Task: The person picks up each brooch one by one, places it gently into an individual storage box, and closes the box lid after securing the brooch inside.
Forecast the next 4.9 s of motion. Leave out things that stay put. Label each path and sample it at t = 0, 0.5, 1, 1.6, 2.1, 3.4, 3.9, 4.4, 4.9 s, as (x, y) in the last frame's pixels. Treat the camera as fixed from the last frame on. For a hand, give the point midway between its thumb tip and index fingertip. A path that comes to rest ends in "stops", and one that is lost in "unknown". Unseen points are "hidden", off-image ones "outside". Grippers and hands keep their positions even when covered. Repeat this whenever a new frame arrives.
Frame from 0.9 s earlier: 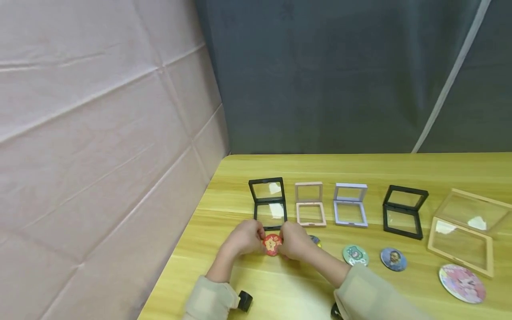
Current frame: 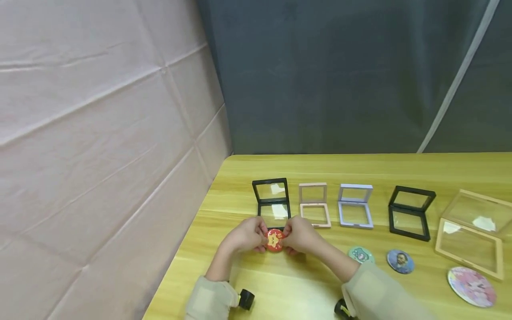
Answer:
red round brooch with yellow star: (274, 240) (275, 230) (273, 223) (273, 218) stops
left hand: (266, 241) (266, 230) (267, 225) (267, 217) stops
right hand: (282, 245) (281, 235) (280, 228) (279, 222) stops

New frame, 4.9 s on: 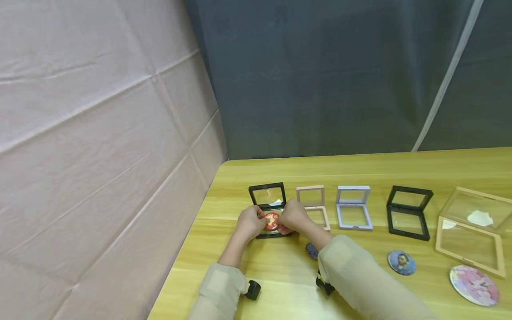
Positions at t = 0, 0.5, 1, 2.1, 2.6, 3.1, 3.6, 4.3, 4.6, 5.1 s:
black hinged display box: (269, 211) (269, 211) (270, 213) (271, 219) stops
left hand: (266, 222) (263, 221) (251, 186) (256, 202) (260, 214) (262, 218) (263, 221) (264, 219) (289, 232) (310, 252)
right hand: (278, 225) (285, 229) (284, 239) (285, 240) (286, 240) (289, 241) (290, 242) (299, 240) (319, 237) (327, 252)

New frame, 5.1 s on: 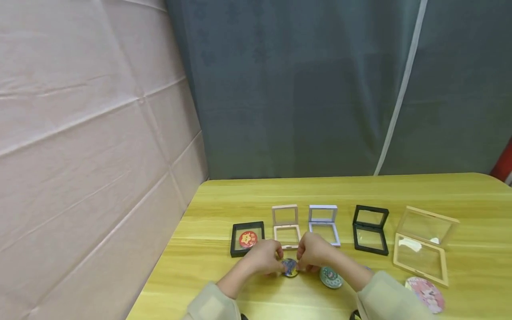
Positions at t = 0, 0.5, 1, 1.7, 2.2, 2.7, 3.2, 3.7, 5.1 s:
dark blue and yellow round brooch: (290, 268) (289, 266) (290, 264) (290, 250) (289, 241) (288, 236) stops
left hand: (284, 269) (284, 271) (284, 268) (283, 250) (282, 242) (281, 238) stops
right hand: (299, 268) (297, 271) (299, 269) (298, 255) (296, 245) (296, 240) stops

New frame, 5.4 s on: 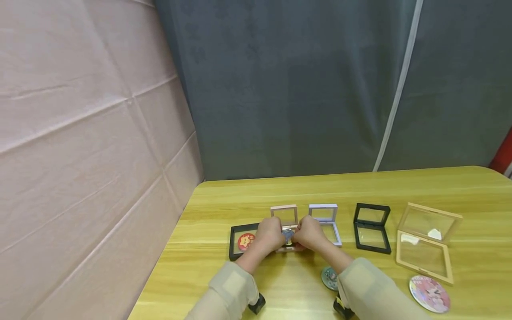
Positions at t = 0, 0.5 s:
left hand: (280, 239) (275, 213)

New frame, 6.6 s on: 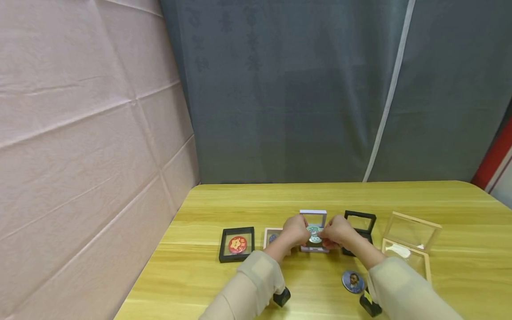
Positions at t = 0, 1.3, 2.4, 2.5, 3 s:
left hand: (307, 236) (306, 239) (307, 239) (306, 238) (300, 213)
right hand: (321, 239) (322, 241) (323, 242) (324, 243) (326, 251)

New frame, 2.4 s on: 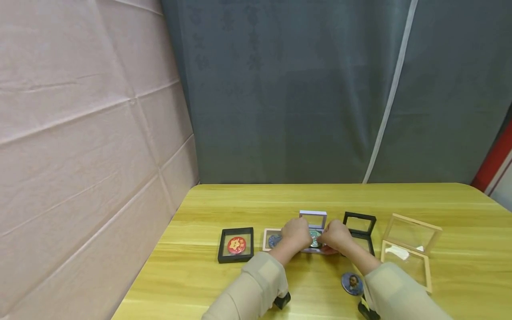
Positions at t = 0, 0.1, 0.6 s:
left hand: (306, 240) (305, 239) (300, 214)

